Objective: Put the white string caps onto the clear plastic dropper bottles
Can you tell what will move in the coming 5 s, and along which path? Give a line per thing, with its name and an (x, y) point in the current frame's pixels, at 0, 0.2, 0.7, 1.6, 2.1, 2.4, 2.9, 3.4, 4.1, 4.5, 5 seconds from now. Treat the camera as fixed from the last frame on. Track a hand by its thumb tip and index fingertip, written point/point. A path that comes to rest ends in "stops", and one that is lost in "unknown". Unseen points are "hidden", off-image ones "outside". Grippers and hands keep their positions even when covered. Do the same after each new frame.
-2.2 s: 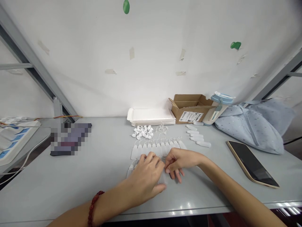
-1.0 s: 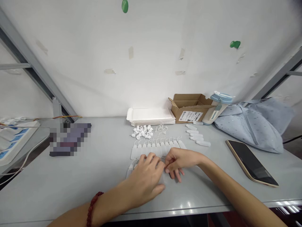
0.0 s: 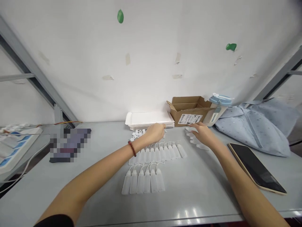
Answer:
clear plastic dropper bottle: (189, 129) (187, 129) (187, 129) (150, 149) (150, 151) (152, 151) (153, 152) (155, 154) (158, 153) (163, 164) (167, 182)
white string cap: hidden hidden (154, 122) (148, 147) (148, 147) (150, 147) (151, 148) (154, 149) (160, 146) (163, 153) hidden
left hand: (161, 131)/(163, 131) (167, 132)/(165, 131) (155, 123)/(157, 123) (147, 145)/(147, 146) (149, 147)/(151, 153) (151, 148)/(155, 149) (152, 148)/(157, 149) (154, 152)/(158, 146) (160, 158)/(162, 146) (164, 170)/(166, 155) (170, 193)/(171, 177)
right hand: (191, 129)/(187, 127) (191, 130)/(186, 130) (187, 129)/(185, 131) (154, 151)/(155, 146) (154, 155)/(149, 145) (155, 154)/(150, 144) (155, 155)/(152, 146) (154, 156)/(156, 151) (157, 148)/(163, 148) (164, 154)/(165, 157) (174, 170)/(170, 177)

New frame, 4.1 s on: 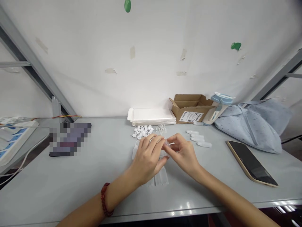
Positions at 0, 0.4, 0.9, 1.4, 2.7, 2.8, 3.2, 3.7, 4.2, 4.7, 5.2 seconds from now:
clear plastic dropper bottle: (165, 149) (169, 159) (172, 177) (171, 176) (169, 173) stops
clear plastic dropper bottle: (192, 132) (192, 132) (192, 132) (192, 132) (192, 132) (192, 132) (192, 132) (187, 129) (160, 144) (162, 145) (160, 147)
white string cap: (165, 143) (168, 149) hidden hidden (166, 163) stops
white string cap: hidden hidden hidden hidden hidden hidden (164, 129) (145, 134) (150, 141) (155, 143) (155, 143)
left hand: (165, 154)/(168, 142) (169, 166)/(171, 151) (174, 187)/(176, 172) (172, 184)/(171, 171) (156, 131)/(158, 134) (158, 130)/(160, 133) (160, 129)/(160, 132) (144, 134)/(145, 137) (146, 140)/(149, 144) (153, 146)/(155, 148) (155, 145)/(157, 144)
right hand: (163, 144)/(168, 145) (170, 150)/(170, 153) (178, 166)/(175, 172) (175, 166)/(173, 171) (198, 132)/(195, 131) (198, 132)/(195, 131) (197, 132)/(193, 132) (188, 131)/(185, 129) (164, 148)/(160, 139) (165, 148)/(159, 137) (164, 152)/(158, 143)

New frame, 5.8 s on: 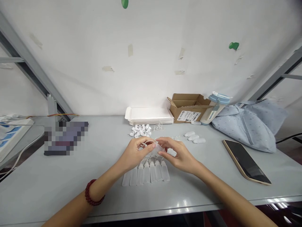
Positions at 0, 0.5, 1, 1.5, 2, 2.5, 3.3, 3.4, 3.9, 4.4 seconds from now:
clear plastic dropper bottle: (158, 148) (159, 148) (163, 149) (166, 153) (176, 176) (173, 174) (172, 174) (172, 174) (171, 171) (171, 171)
white string cap: (155, 143) (157, 144) (161, 140) (165, 143) hidden hidden hidden hidden (169, 162) (169, 162)
left hand: (155, 144)/(158, 145) (158, 144)/(156, 150) (161, 150)/(161, 141) (167, 158)/(168, 145) (178, 187)/(177, 170) (175, 181)/(172, 171) (173, 180)/(172, 171) (173, 180)/(171, 170) (166, 160)/(162, 150) (152, 128)/(154, 130)
right hand: (161, 152)/(155, 142) (159, 151)/(156, 146) (162, 142)/(158, 143) (166, 145)/(160, 147) (179, 167)/(184, 175) (175, 168)/(181, 174) (175, 168)/(180, 173) (175, 168)/(180, 173) (179, 150)/(183, 155) (195, 131)/(189, 130)

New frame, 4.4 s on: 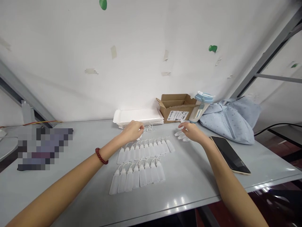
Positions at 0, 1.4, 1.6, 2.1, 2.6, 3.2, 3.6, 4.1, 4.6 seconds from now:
clear plastic dropper bottle: (179, 133) (148, 144) (146, 146) (147, 147) (147, 148) (149, 148) (150, 149) (150, 147) (167, 167)
white string cap: (143, 129) (140, 143) (140, 144) (142, 143) (143, 145) (145, 144) (147, 144) (150, 143) (161, 156)
left hand: (141, 130)/(143, 132) (142, 139)/(141, 139) (142, 142)/(143, 142) (142, 146)/(147, 145) (145, 145)/(147, 145) (146, 145)/(146, 143) (147, 146)/(151, 145) (147, 152)/(151, 142) (158, 162)/(163, 157)
right hand: (183, 130)/(178, 129) (153, 147)/(147, 141) (151, 150)/(145, 143) (151, 150)/(145, 142) (150, 153)/(146, 143) (151, 153)/(148, 142) (150, 153)/(148, 143) (150, 149)/(154, 146) (159, 157)/(165, 157)

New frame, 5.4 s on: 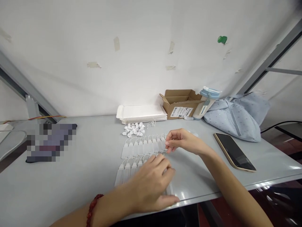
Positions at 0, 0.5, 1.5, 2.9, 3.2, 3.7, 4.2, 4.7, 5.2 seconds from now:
clear plastic dropper bottle: (169, 190) hidden hidden (160, 154) (159, 152) (159, 153) (165, 155) (172, 161) (171, 170)
white string cap: (166, 149) (167, 149) (166, 147) (163, 147) (162, 143) (162, 143) (167, 144) (172, 149) (171, 150)
left hand: (178, 201)/(174, 178) (174, 217)/(169, 190) (171, 216)/(165, 196) (163, 167)/(161, 160) (161, 162)/(160, 154) (163, 162)/(163, 145) (167, 162)/(170, 146) (174, 168)/(177, 151) (174, 178)/(175, 163)
right hand: (165, 144)/(167, 145) (165, 142)/(168, 145) (164, 142)/(168, 144) (164, 146)/(160, 145) (163, 144)/(160, 141) (162, 144)/(160, 145) (167, 147)/(166, 148) (172, 153)/(172, 153) (175, 152)/(173, 147)

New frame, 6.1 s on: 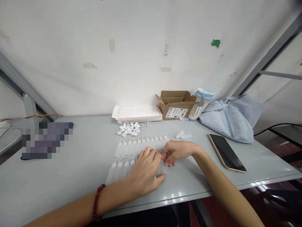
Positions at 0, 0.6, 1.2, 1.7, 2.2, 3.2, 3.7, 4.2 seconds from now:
clear plastic dropper bottle: (180, 135) (180, 135) (179, 134) (172, 134) (143, 143) stops
white string cap: hidden hidden (150, 124) (134, 133) (142, 140) (145, 138) stops
left hand: (163, 175)/(164, 164) (140, 129)/(142, 132) (148, 125)/(150, 127) (135, 133)/(137, 134) (140, 143)/(142, 142) (142, 148)/(147, 138) (142, 149)/(148, 139) (143, 151)/(149, 138)
right hand: (167, 166)/(167, 167) (185, 128)/(181, 128) (183, 133)/(177, 132) (176, 136)/(174, 134) (148, 147)/(148, 143) (148, 149)/(146, 143) (148, 148)/(144, 141) (149, 146)/(147, 134)

